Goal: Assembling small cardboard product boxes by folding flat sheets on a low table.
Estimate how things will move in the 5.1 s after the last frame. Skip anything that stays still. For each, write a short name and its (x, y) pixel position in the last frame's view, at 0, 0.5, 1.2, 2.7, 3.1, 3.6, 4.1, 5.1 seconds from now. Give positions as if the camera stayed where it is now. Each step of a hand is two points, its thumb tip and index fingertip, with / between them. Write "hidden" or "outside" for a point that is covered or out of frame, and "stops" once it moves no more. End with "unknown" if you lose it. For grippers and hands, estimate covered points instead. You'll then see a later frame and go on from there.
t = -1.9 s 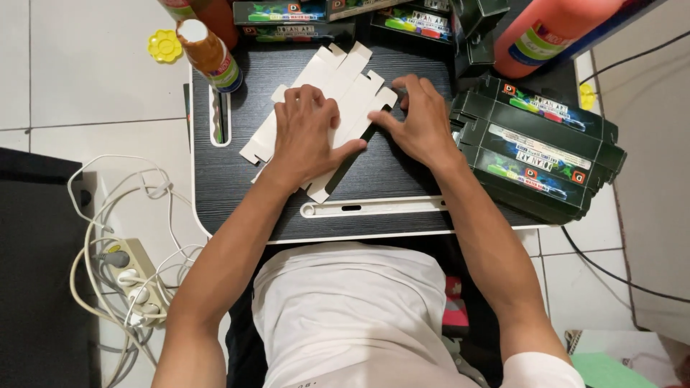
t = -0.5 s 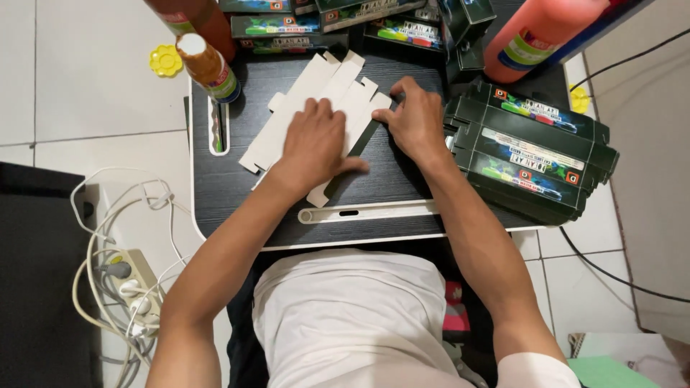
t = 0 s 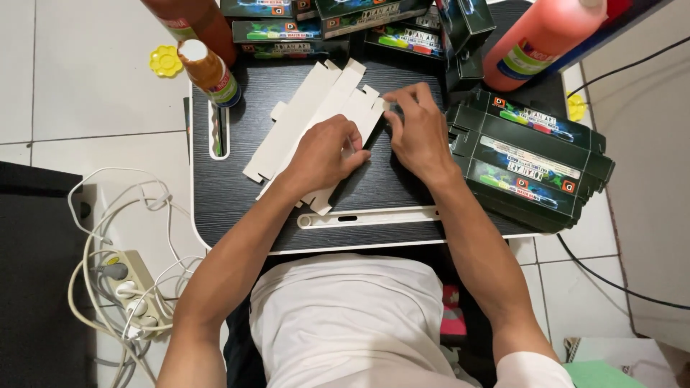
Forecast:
flat cardboard box blank, dark green print with white inside: (319, 134) (338, 146) stops
left hand: (363, 157)/(354, 153) (362, 144)/(362, 121) (362, 161)/(356, 129) (355, 178)/(358, 128) (361, 182)/(359, 129) (361, 185)/(359, 129) (360, 186)/(360, 128) (367, 177)/(347, 119)
right hand: (388, 114)/(385, 101) (373, 119)/(383, 100) (370, 113)/(396, 105) (361, 191)/(379, 195) (355, 204)/(380, 194) (358, 193)/(385, 170) (364, 161)/(391, 143) (380, 105)/(392, 129)

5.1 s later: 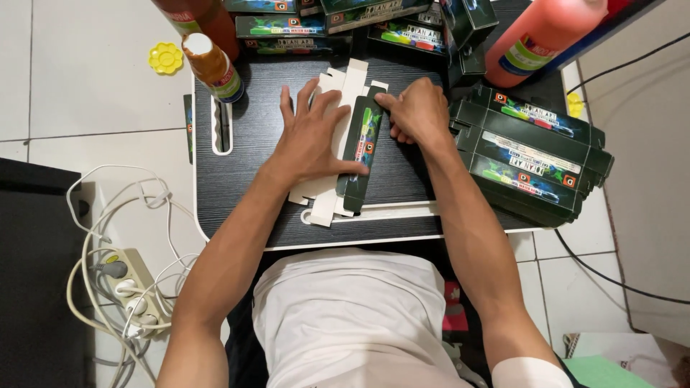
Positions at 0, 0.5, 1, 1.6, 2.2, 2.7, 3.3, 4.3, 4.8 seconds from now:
flat cardboard box blank, dark green print with white inside: (341, 143) (345, 148) (337, 138) (343, 134) (347, 134) (347, 135) (346, 138) (343, 133) (341, 127)
left hand: (369, 172)/(349, 113) (370, 146)/(351, 146) (335, 111)/(323, 117) (331, 124)/(326, 109) (355, 150)/(341, 112) (352, 155)/(337, 112) (356, 153)/(340, 111) (351, 148)/(337, 106) (351, 142)/(337, 98)
right hand: (383, 100)/(395, 123) (383, 94)/(399, 128) (345, 103)/(353, 77) (339, 115)/(351, 85) (362, 94)/(371, 85) (358, 88)/(379, 92) (361, 125)/(384, 129) (356, 183)/(381, 167) (356, 178)/(382, 160)

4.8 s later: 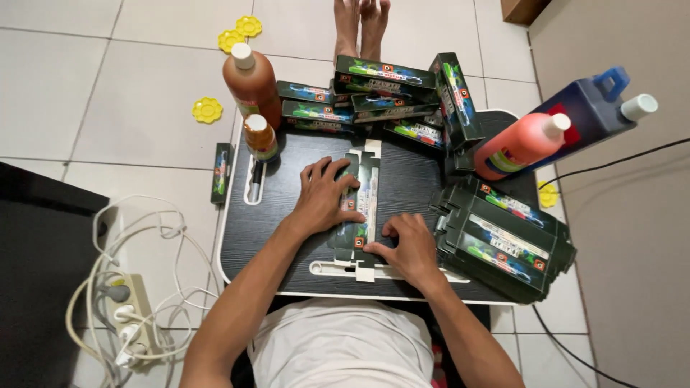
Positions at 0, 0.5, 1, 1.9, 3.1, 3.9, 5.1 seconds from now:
left hand: (364, 222)/(356, 187) (367, 228)/(359, 193) (368, 227)/(361, 192) (368, 228)/(361, 193) (366, 200)/(341, 158) (352, 185)/(353, 177) (376, 237)/(368, 190)
right hand: (365, 252)/(388, 239) (373, 247)/(397, 236) (372, 204)/(393, 198) (375, 184)/(397, 195) (375, 204)/(390, 198) (381, 188)/(386, 177) (377, 180)/(392, 188)

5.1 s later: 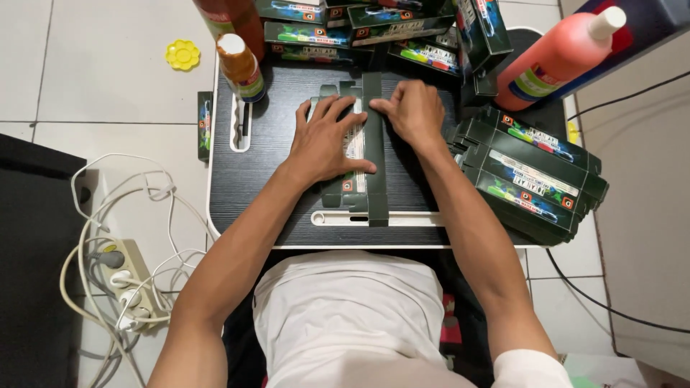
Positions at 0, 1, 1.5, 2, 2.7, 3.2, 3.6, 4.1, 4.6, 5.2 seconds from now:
left hand: (374, 171)/(365, 117) (370, 185)/(364, 115) (371, 183)/(363, 114) (372, 178)/(364, 114) (371, 164)/(363, 113) (370, 164)/(363, 111) (371, 166)/(362, 111) (369, 165)/(361, 112) (373, 150)/(349, 88) (363, 112)/(336, 61)
right hand: (375, 107)/(392, 115) (376, 190)/(399, 195) (374, 93)/(393, 108) (370, 104)/(393, 111) (371, 99)/(393, 109) (370, 133)/(394, 141) (372, 166)/(399, 173) (375, 197)/(400, 194) (370, 125)/(388, 120) (370, 124)/(378, 121)

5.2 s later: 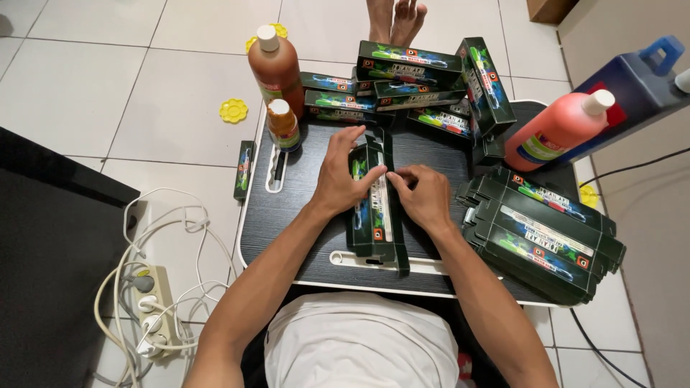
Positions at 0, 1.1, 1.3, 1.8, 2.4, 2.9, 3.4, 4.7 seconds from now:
flat cardboard box blank, dark green print with white inside: (374, 199) (390, 199) (388, 197) (394, 185) (386, 166) (425, 184) (401, 205) (403, 208)
left hand: (385, 167)/(364, 125) (380, 164)/(353, 136) (368, 165)/(360, 154) (365, 149)/(361, 144) (381, 175)/(363, 177) (401, 226)/(397, 218) (396, 257)/(391, 226) (367, 159)/(371, 151)
right hand: (391, 177)/(398, 175) (404, 165)/(408, 150) (417, 154)/(411, 149) (424, 167)/(430, 142) (421, 165)/(424, 156) (491, 131)/(433, 141) (426, 176)/(427, 162) (427, 178)/(443, 159)

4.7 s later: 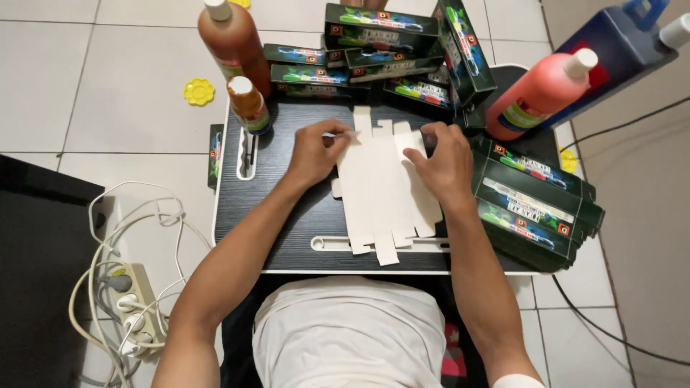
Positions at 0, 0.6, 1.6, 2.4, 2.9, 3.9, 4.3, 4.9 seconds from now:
left hand: (346, 139)/(350, 129) (360, 159)/(356, 153) (350, 156)/(346, 162) (359, 164)/(349, 142) (335, 140)/(329, 135) (341, 149)/(344, 143) (349, 164)/(350, 157) (351, 160)/(344, 143)
right hand: (409, 155)/(424, 134) (371, 165)/(362, 151) (371, 159)/(363, 144) (372, 160)/(368, 145) (363, 170)/(374, 141) (365, 161)/(366, 143) (362, 160)/(368, 139) (359, 162)/(361, 140)

